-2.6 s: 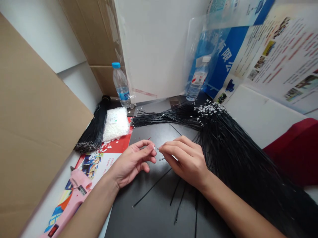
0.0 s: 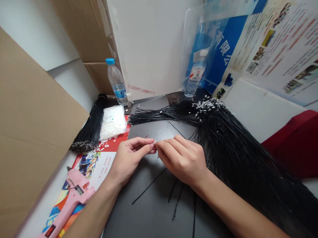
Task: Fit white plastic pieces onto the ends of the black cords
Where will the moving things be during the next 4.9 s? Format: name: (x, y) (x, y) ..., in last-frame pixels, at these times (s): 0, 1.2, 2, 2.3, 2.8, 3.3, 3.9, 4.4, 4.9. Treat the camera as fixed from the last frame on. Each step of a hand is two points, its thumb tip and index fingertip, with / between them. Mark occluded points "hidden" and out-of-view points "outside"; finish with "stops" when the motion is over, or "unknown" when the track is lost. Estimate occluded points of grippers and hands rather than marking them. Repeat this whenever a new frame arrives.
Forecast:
right hand: (159, 145)/(160, 148) (157, 146)/(160, 149) (158, 146)/(157, 147) (157, 147)/(155, 147) (155, 148)/(152, 147) (152, 147)/(150, 149) (154, 145)/(154, 148) (155, 146)/(154, 152) (155, 150)/(154, 156)

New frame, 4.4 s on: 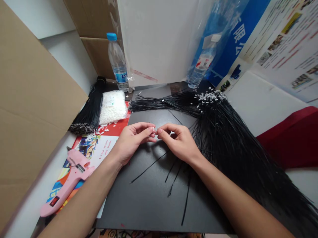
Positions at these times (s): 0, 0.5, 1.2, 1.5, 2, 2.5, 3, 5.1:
thin black cord: (171, 134) (172, 134) (172, 136) (170, 137) (166, 139) (167, 137) (166, 137) (212, 96)
small white plastic piece: (155, 130) (155, 133) (157, 134) (159, 134) (159, 134) (158, 133) (156, 133) (207, 94)
left hand: (157, 128)/(155, 127) (159, 131)/(157, 131) (160, 133)/(158, 133) (163, 135)/(158, 132) (164, 135)/(158, 132) (161, 133)/(156, 130) (161, 132)/(155, 130) (127, 124)/(131, 126)
right hand: (157, 131)/(155, 138) (157, 135)/(155, 141) (159, 135)/(159, 143) (159, 136)/(159, 141) (158, 136)/(157, 140) (159, 135)/(159, 139) (158, 134)/(157, 139) (207, 94)/(215, 93)

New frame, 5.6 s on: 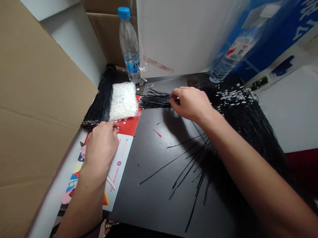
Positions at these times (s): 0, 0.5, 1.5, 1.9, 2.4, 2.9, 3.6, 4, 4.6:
thin black cord: hidden hidden (254, 55) (183, 140) (181, 144) (180, 144) (180, 146) (175, 144) (176, 144)
small white plastic piece: hidden hidden (156, 135) (165, 142) (164, 142) (164, 143) (165, 144) (163, 141) (164, 141)
left hand: (115, 129)/(119, 129) (121, 120)/(127, 117) (160, 136)/(153, 131) (171, 145)/(165, 138) (167, 144)/(162, 139) (167, 145)/(164, 140) (170, 146)/(165, 141) (167, 140)/(163, 137) (168, 141)/(164, 137)
right hand: (173, 101)/(173, 99) (147, 98)/(145, 101) (258, 53)/(236, 62) (171, 140)/(170, 142) (166, 143)/(165, 144) (165, 146)/(165, 146) (166, 144)/(166, 147) (165, 139)/(163, 142) (167, 141)/(165, 143)

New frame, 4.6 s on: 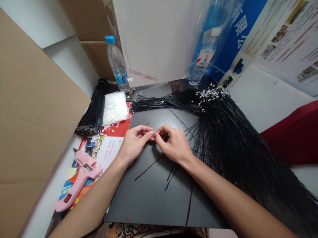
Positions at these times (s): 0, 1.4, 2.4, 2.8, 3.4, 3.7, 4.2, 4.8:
thin black cord: (165, 137) (206, 90) hidden hidden hidden hidden hidden hidden
thin black cord: hidden hidden (140, 42) (154, 91) (165, 132) (162, 135) (164, 137) (164, 139)
small white plastic piece: hidden hidden hidden (133, 127) (149, 134) (150, 136) (150, 133) (152, 139)
left hand: (155, 133)/(153, 131) (109, 127)/(113, 131) (126, 123)/(127, 121) (132, 126)/(134, 124) (148, 134)/(149, 135) (149, 135)/(147, 136) (152, 134)/(148, 133) (156, 139)/(147, 141)
right hand: (156, 135)/(154, 137) (203, 85)/(203, 83) (135, 15)/(128, 21) unknown

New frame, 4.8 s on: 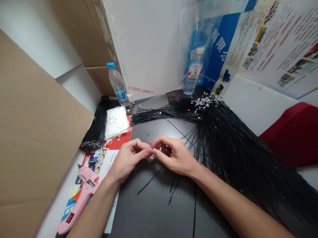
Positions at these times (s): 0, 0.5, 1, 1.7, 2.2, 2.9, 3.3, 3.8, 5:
thin black cord: (163, 149) (164, 147) (163, 137) (164, 145) (164, 147) (164, 148) (164, 149) stops
left hand: (154, 149)/(147, 153) (156, 150)/(152, 144) (153, 147)/(152, 146) (150, 147)/(152, 147) (150, 146)/(153, 145) (152, 147)/(152, 146) (153, 149)/(152, 148) (153, 149)/(153, 148) (157, 152)/(156, 154)
right hand: (154, 151)/(153, 152) (154, 148)/(153, 151) (160, 138)/(155, 140) (156, 146)/(155, 147) (156, 148)/(154, 150) (153, 150)/(153, 153) (154, 151)/(153, 155) (154, 151)/(154, 155) (151, 154)/(154, 160)

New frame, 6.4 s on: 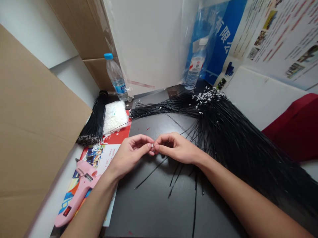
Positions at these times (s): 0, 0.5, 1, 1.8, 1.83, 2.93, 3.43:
small white plastic piece: (152, 145) (153, 146) (153, 147) (155, 147) (155, 147) (153, 142) (151, 138)
left hand: (155, 144)/(155, 144) (156, 145)/(154, 145) (155, 146)/(153, 146) (158, 146)/(156, 145) (158, 146)/(156, 145) (157, 141)/(153, 139) (153, 135)/(147, 134)
right hand: (152, 150)/(154, 153) (154, 150)/(155, 154) (155, 151)/(156, 154) (156, 150)/(158, 154) (156, 150)/(158, 154) (154, 145)/(155, 148) (156, 142)/(156, 141)

